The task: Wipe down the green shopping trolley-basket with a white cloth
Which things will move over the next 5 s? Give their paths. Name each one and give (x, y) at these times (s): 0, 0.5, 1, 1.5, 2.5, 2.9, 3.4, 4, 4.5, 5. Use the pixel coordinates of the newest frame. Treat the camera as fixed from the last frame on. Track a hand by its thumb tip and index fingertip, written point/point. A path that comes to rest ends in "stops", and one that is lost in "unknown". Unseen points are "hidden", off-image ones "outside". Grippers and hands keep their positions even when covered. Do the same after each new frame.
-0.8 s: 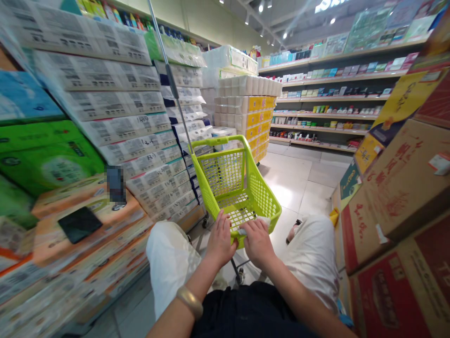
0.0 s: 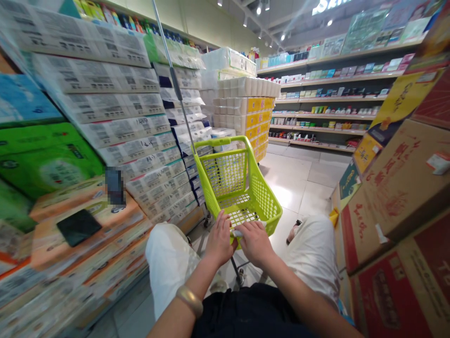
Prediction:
white cloth: (239, 233) (245, 232) (242, 233) (260, 226) (250, 232) (233, 244) (258, 215) (260, 206) (259, 204) (252, 213)
left hand: (232, 239)/(234, 226) (229, 239)/(231, 228) (228, 238)/(231, 228) (226, 238)/(229, 229) (212, 236)/(217, 225) (214, 242)/(220, 217) (236, 248)/(235, 237) (237, 252)/(239, 244) stops
right hand: (242, 237)/(235, 232) (246, 236)/(240, 232) (246, 235)/(239, 231) (262, 229)/(255, 227) (255, 237)/(246, 231) (244, 252)/(227, 242) (260, 226)/(251, 221) (251, 222)/(247, 224) (250, 218)/(247, 223) (252, 212)/(249, 217)

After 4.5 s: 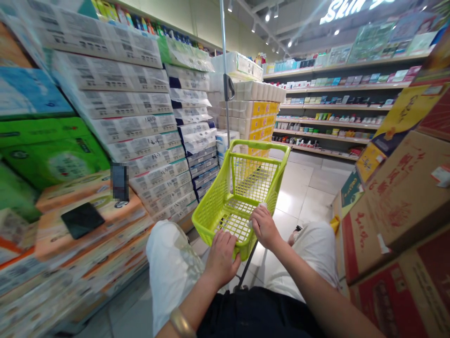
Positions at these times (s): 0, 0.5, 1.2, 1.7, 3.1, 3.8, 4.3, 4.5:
white cloth: (262, 207) (254, 215) (259, 215) (260, 211) (250, 231) (257, 211) (255, 224) (260, 209)
right hand: (252, 220)/(248, 225) (255, 215)/(251, 219) (249, 230)/(244, 233) (250, 224)/(245, 228) (242, 241)/(240, 244) (249, 227)/(246, 231) (241, 245)/(236, 244) (251, 225)/(248, 228)

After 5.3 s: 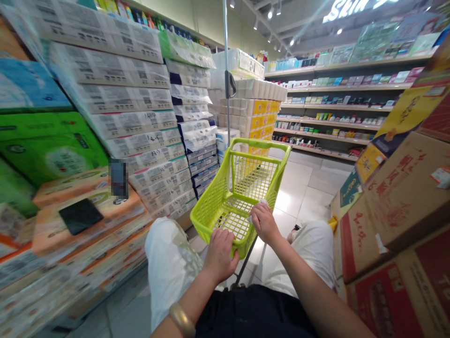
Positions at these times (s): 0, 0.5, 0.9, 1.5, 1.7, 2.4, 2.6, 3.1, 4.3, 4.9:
white cloth: (260, 205) (256, 211) (255, 218) (254, 222) (259, 206) (264, 203) (257, 217) (261, 210) (248, 216) (255, 204)
left hand: (235, 250)/(235, 246) (236, 250)/(236, 245) (234, 253)/(235, 247) (234, 252)/(235, 247) (234, 252)/(235, 246) (234, 252)/(235, 247) (233, 252)/(234, 246) (232, 252)/(234, 247) (219, 247)/(223, 244) (217, 228)/(223, 221)
right hand: (254, 213)/(249, 218) (254, 215)/(250, 221) (244, 236)/(240, 239) (240, 244)/(235, 245) (252, 219)/(247, 222) (256, 211)/(250, 215) (246, 234)/(240, 234) (250, 224)/(244, 227) (241, 221)/(240, 226) (238, 212)/(236, 215)

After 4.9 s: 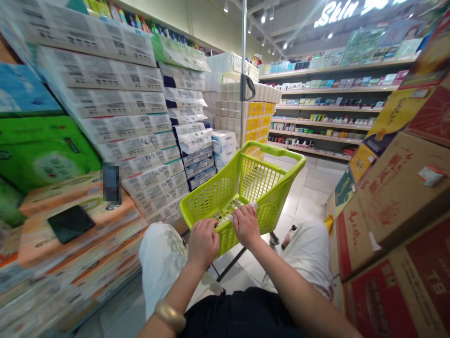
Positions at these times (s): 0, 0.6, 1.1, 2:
white cloth: (251, 207) (255, 208) (238, 219) (263, 203)
left hand: (213, 232)/(219, 224) (221, 236)/(222, 227) stops
right hand: (234, 215)/(232, 218) (251, 207)/(248, 209) (236, 217)/(234, 218) (247, 210)/(244, 211)

